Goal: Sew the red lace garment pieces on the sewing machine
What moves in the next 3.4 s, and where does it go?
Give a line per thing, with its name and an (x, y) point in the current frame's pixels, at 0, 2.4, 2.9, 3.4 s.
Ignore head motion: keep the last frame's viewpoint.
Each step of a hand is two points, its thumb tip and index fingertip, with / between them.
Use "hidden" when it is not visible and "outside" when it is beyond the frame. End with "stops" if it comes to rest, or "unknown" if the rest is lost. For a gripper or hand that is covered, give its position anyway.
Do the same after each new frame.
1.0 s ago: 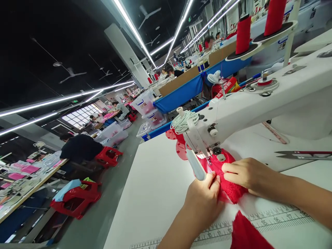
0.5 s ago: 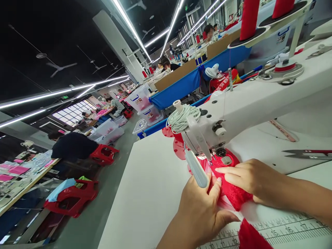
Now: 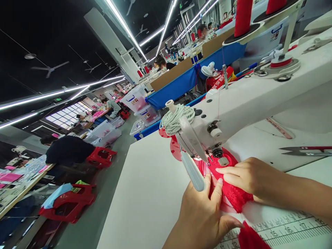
red lace garment piece: (226, 181) (222, 179) (222, 177) (215, 166)
red lace garment piece: (251, 239) (251, 239) (251, 239) (246, 233)
left hand: (254, 238)/(221, 183) (241, 215)/(215, 178) (235, 205)/(214, 176) (203, 177)/(211, 173)
right hand: (246, 183)/(235, 187) (238, 169)/(233, 182) (235, 181)/(223, 174) (227, 172)/(233, 183)

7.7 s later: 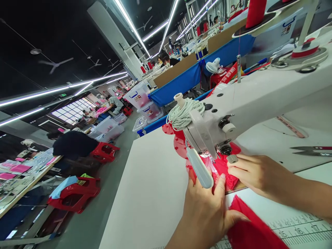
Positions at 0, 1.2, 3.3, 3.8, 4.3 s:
red lace garment piece: (218, 168) (217, 164) (215, 162) (212, 160) (193, 156)
red lace garment piece: (253, 230) (250, 235) (251, 221) (250, 223) (246, 220)
left hand: (255, 223)/(222, 176) (213, 176)/(220, 178) (256, 215)/(223, 176) (243, 199)/(220, 172) (248, 203)/(221, 167)
right hand: (234, 173)/(241, 182) (230, 173)/(228, 176) (238, 171)/(236, 179) (239, 168)/(238, 176) (240, 173)/(225, 175)

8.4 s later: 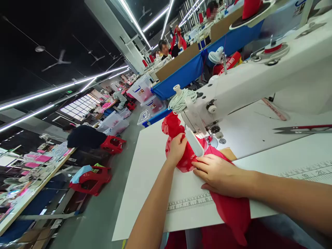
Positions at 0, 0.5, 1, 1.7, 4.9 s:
red lace garment piece: hidden (191, 156) (190, 155) (184, 134) (183, 130)
red lace garment piece: (229, 199) (231, 198) (231, 199) (213, 157) (226, 201)
right hand: (202, 187)/(196, 174) (203, 186)/(202, 178) (203, 183)/(204, 179) (205, 175)/(203, 183) unknown

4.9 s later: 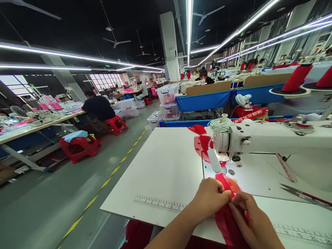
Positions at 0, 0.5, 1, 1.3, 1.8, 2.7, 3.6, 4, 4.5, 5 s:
red lace garment piece: (228, 216) (230, 201) (243, 208) (238, 212) (240, 213) (242, 213) (237, 207) (233, 203) (233, 204) (236, 202)
left hand: (228, 193)/(215, 196) (228, 178)/(221, 184) (218, 194)/(218, 197) (219, 188)/(219, 188) (224, 184)/(223, 189) (219, 193)/(231, 188) (218, 174)/(214, 180) (204, 170)/(209, 170) (213, 179)/(215, 175) (217, 186)/(218, 171)

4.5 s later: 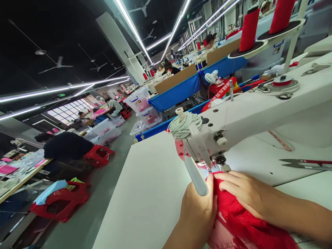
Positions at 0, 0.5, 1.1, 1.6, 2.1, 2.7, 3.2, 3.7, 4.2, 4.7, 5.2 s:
red lace garment piece: (243, 221) (245, 218) (246, 218) (247, 218) (248, 218) (247, 220) (244, 214) (247, 214) (248, 214) (246, 213) (245, 212)
left hand: (209, 193)/(210, 184) (217, 199)/(211, 178) (216, 195)/(212, 177) (219, 197)/(209, 177) (219, 196)/(209, 177) (216, 194)/(218, 195) (239, 221)/(217, 186) (239, 217)/(217, 183) (232, 207)/(217, 192) (238, 223)/(217, 186) (237, 218)/(214, 181)
right hand: (238, 194)/(214, 186) (238, 191)/(219, 191) (236, 186)/(229, 194) (237, 184)/(229, 191) (236, 179)/(234, 191) (234, 188)/(217, 185) (237, 187)/(222, 187) (236, 185)/(223, 187) (238, 183)/(228, 193) (239, 184)/(228, 193) (239, 180)/(222, 186)

